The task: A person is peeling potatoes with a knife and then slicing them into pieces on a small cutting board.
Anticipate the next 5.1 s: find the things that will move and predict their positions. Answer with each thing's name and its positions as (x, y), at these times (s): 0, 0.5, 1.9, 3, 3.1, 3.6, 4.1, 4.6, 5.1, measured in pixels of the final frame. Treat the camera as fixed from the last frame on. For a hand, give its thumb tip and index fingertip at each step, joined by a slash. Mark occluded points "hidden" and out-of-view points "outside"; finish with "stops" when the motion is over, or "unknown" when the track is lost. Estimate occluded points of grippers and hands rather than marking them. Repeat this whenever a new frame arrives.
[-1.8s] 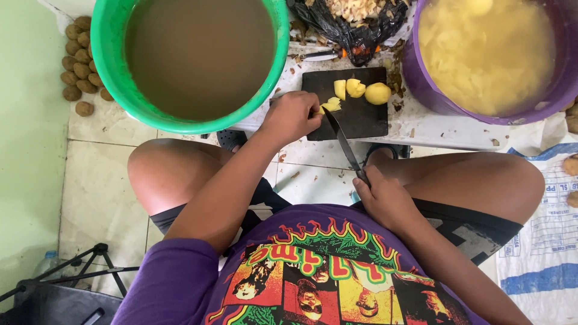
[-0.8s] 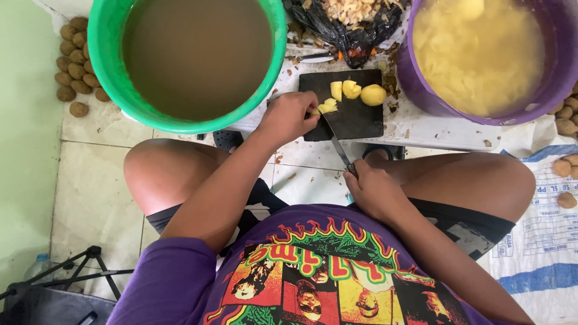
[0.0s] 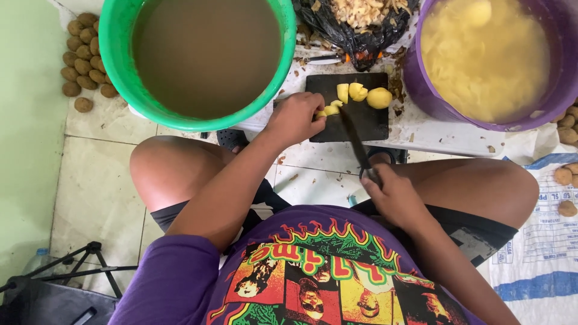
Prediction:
large kitchen knife with wooden handle: (358, 147) (369, 148) (358, 146) (409, 134) (415, 123) (378, 134) (361, 140) (353, 139) (351, 140)
bunch of thin potato slices: (330, 109) (332, 109) (328, 107) (437, 57) (511, 52) hidden hidden hidden hidden
small peeled potato wedge: hidden hidden hidden (320, 95) (321, 97) (329, 105) (328, 110) stops
left hand: (323, 118)/(320, 111) (320, 112)/(319, 105) (325, 115)/(328, 98) (330, 102)/(320, 88) (330, 103)/(323, 90) (330, 111)/(332, 102) (325, 113)/(330, 106) (326, 114)/(329, 108) (330, 114)/(328, 110)
right hand: (363, 180)/(370, 172) (377, 176)/(376, 168) (365, 163)/(366, 153) (399, 155)/(390, 142) (407, 152)/(393, 139) (381, 160)/(369, 150) (367, 164)/(366, 158) (360, 168)/(365, 153) (358, 168)/(362, 151)

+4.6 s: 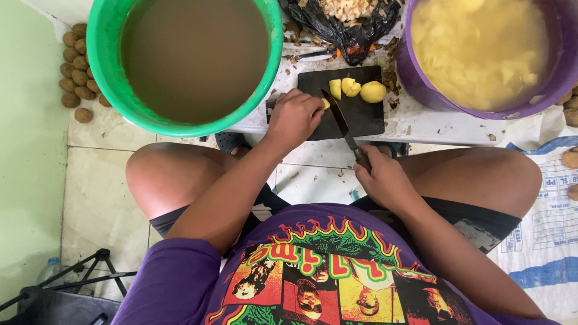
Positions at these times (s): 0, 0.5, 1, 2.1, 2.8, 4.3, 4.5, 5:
large kitchen knife with wooden handle: (347, 135) (345, 136) (345, 135) (352, 149) (348, 146) (345, 143) stops
right hand: (355, 164)/(361, 148) (353, 164)/(357, 147) (354, 164)/(360, 148) (361, 177)/(364, 163) (357, 174)/(360, 158) (352, 173)/(356, 156) stops

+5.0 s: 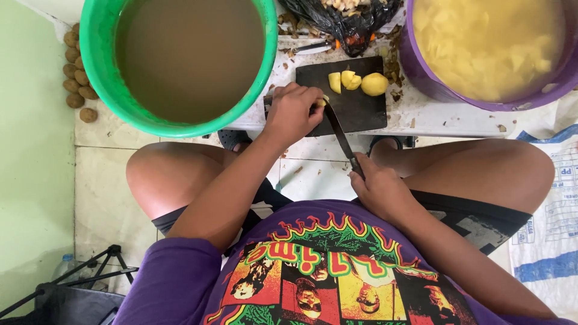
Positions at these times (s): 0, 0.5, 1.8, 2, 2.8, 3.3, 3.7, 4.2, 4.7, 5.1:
left hand: (320, 107)/(320, 98) (319, 109)/(322, 96) (319, 108)/(318, 104) (318, 107)/(322, 98) (309, 110)/(320, 98) (309, 112)/(319, 95) (312, 112)/(316, 89) (307, 110)/(313, 98) (309, 108)/(311, 105) (309, 108)/(310, 107)

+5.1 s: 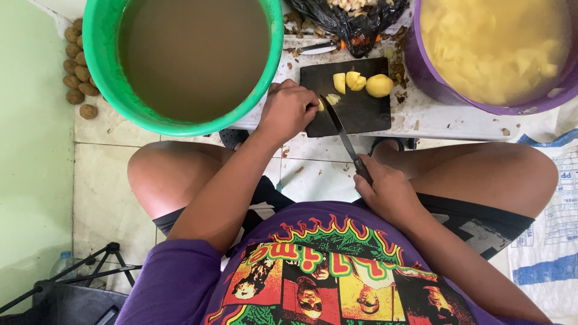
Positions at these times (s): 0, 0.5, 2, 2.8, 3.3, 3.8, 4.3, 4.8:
right hand: (356, 174)/(360, 156) (355, 174)/(358, 157) (354, 177)/(357, 160) (354, 180)/(357, 162) (360, 187)/(363, 170) (356, 182)/(359, 164) (350, 177)/(353, 161) (361, 187)/(364, 170)

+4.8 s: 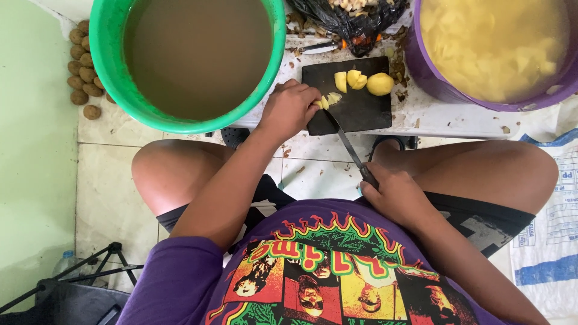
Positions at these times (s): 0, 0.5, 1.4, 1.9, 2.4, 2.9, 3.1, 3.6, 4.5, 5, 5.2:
large kitchen knife with wooden handle: (350, 147) (346, 141) (345, 141) (339, 137) (341, 140) (350, 146) (346, 141) stops
right hand: (363, 183)/(365, 167) (358, 180)/(361, 162) (355, 178)/(359, 160) (350, 174)/(353, 159) (351, 174)/(355, 160) (361, 179)/(364, 163) (358, 178)/(361, 161) stops

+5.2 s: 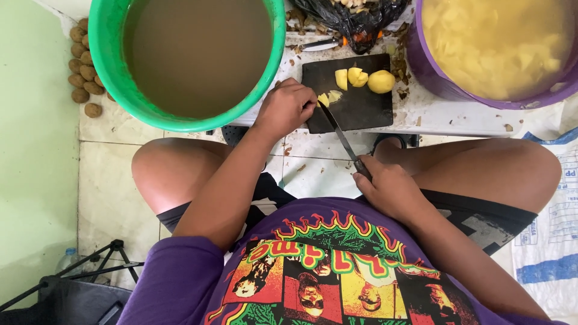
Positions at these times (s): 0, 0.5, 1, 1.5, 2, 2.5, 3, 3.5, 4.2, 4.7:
large kitchen knife with wooden handle: (344, 140) (341, 139) (345, 143) (351, 145) (365, 145) (366, 140) (353, 142) stops
small peeled potato wedge: (322, 99) (322, 100) (323, 100) (324, 100) (324, 101) (324, 101) (331, 99) stops
left hand: (311, 105)/(311, 104) (311, 104)/(310, 99) (313, 104)/(318, 94) (315, 105)/(324, 103) (314, 108)/(317, 94) (318, 105)/(323, 90) (324, 104)/(328, 91) (330, 103)/(332, 90) (322, 107)/(322, 105) (323, 109)/(322, 108)
right hand: (357, 176)/(360, 160) (353, 174)/(356, 160) (359, 176)/(360, 163) (362, 178)/(365, 159) (376, 176)/(381, 161) (377, 166)/(378, 158) (358, 165)/(362, 157) (356, 159)/(351, 155) (357, 162)/(353, 155) (359, 163)/(357, 155)

